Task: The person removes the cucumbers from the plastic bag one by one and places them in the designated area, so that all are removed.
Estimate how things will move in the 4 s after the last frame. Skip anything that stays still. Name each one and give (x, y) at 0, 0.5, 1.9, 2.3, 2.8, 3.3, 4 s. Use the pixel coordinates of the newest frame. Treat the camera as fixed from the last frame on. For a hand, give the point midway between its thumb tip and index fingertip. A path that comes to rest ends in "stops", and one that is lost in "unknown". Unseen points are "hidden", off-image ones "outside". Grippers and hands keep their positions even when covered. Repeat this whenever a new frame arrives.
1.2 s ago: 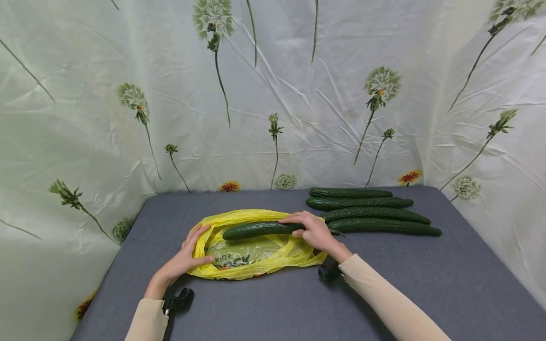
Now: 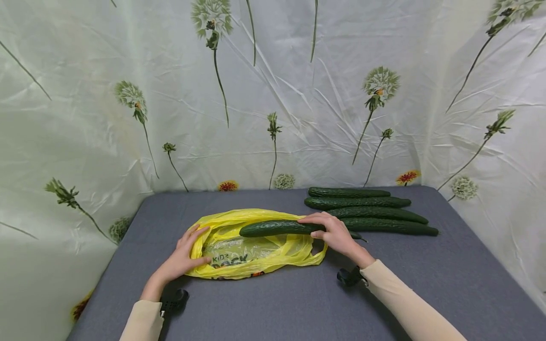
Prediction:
long dark green cucumber: (299, 227) (313, 227) (343, 231) (349, 231) (357, 233) (365, 234) (379, 237)
right hand: (302, 229) (316, 229) (346, 234) (351, 234) (359, 235) (367, 236) (382, 240)

